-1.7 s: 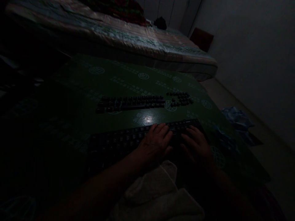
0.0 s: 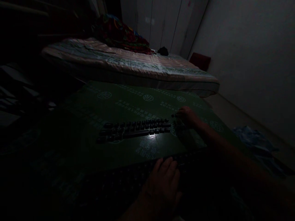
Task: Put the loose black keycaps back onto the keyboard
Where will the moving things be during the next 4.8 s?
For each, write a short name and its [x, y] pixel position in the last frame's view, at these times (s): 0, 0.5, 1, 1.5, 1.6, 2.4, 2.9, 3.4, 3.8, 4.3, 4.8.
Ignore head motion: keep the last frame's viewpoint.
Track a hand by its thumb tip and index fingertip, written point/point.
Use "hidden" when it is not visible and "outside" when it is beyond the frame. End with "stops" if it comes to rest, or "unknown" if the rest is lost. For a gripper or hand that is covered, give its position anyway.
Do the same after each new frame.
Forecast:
black keycap: [173, 115] [172, 116] [179, 138] outside outside hidden hidden hidden hidden hidden hidden
left hand: [185, 192]/[181, 173] [184, 193]/[180, 174] [189, 185]/[192, 176] outside outside outside outside outside outside outside outside
right hand: [180, 115]/[178, 116] [174, 113]/[173, 116] [202, 176]/[193, 171] outside outside [197, 173]/[194, 170] [195, 169]/[193, 166] [196, 182]/[194, 171] [198, 175]/[192, 170] [196, 169]/[192, 167] [198, 175]/[193, 170]

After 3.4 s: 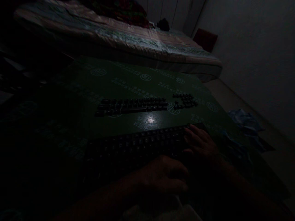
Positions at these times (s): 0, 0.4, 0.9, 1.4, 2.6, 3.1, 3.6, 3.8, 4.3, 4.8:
black keycap: [174, 95] [174, 95] [174, 95] [174, 95] [174, 95] [172, 95] [182, 92] [193, 112] hidden hidden
right hand: [185, 149]/[184, 140] [187, 143]/[183, 140] [186, 139]/[183, 138] [187, 143]/[183, 140] [181, 98]/[178, 99] [175, 95]/[173, 97] [182, 95]/[180, 95] [195, 118]/[191, 119] [191, 138]/[187, 138] [190, 139]/[187, 136]

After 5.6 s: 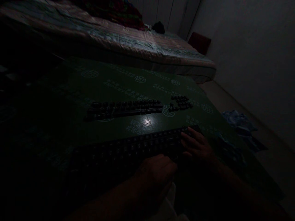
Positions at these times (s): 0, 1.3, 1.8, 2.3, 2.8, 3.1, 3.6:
black keycap: [173, 98] hidden [179, 108] hidden hidden hidden hidden

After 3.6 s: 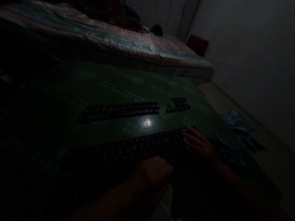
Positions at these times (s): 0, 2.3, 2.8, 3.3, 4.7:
black keycap: [174, 98] [179, 105] hidden hidden hidden
right hand: [186, 145]/[182, 141] [182, 107]/[179, 109] [193, 140]/[186, 138] [193, 144]/[186, 140] [179, 98]/[177, 97]

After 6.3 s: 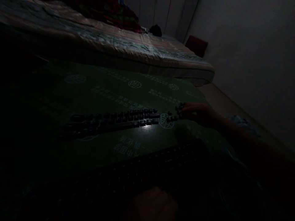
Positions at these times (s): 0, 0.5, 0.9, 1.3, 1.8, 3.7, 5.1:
right hand: [185, 117]/[181, 117] [204, 157]/[197, 154] [204, 159]/[197, 155] [205, 160]/[196, 158] [204, 162]/[197, 156] [182, 104]/[182, 105] [210, 153]/[204, 149]

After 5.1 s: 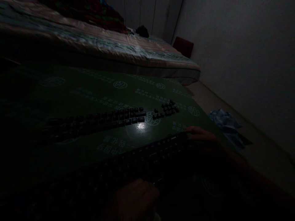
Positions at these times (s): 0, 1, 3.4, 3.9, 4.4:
black keycap: [171, 101] [171, 101] [169, 101] [173, 100] [194, 124]
right hand: [191, 145]/[187, 142] [189, 149]/[186, 146] [174, 105]/[169, 101] [175, 106]/[171, 103] [196, 130]/[189, 121]

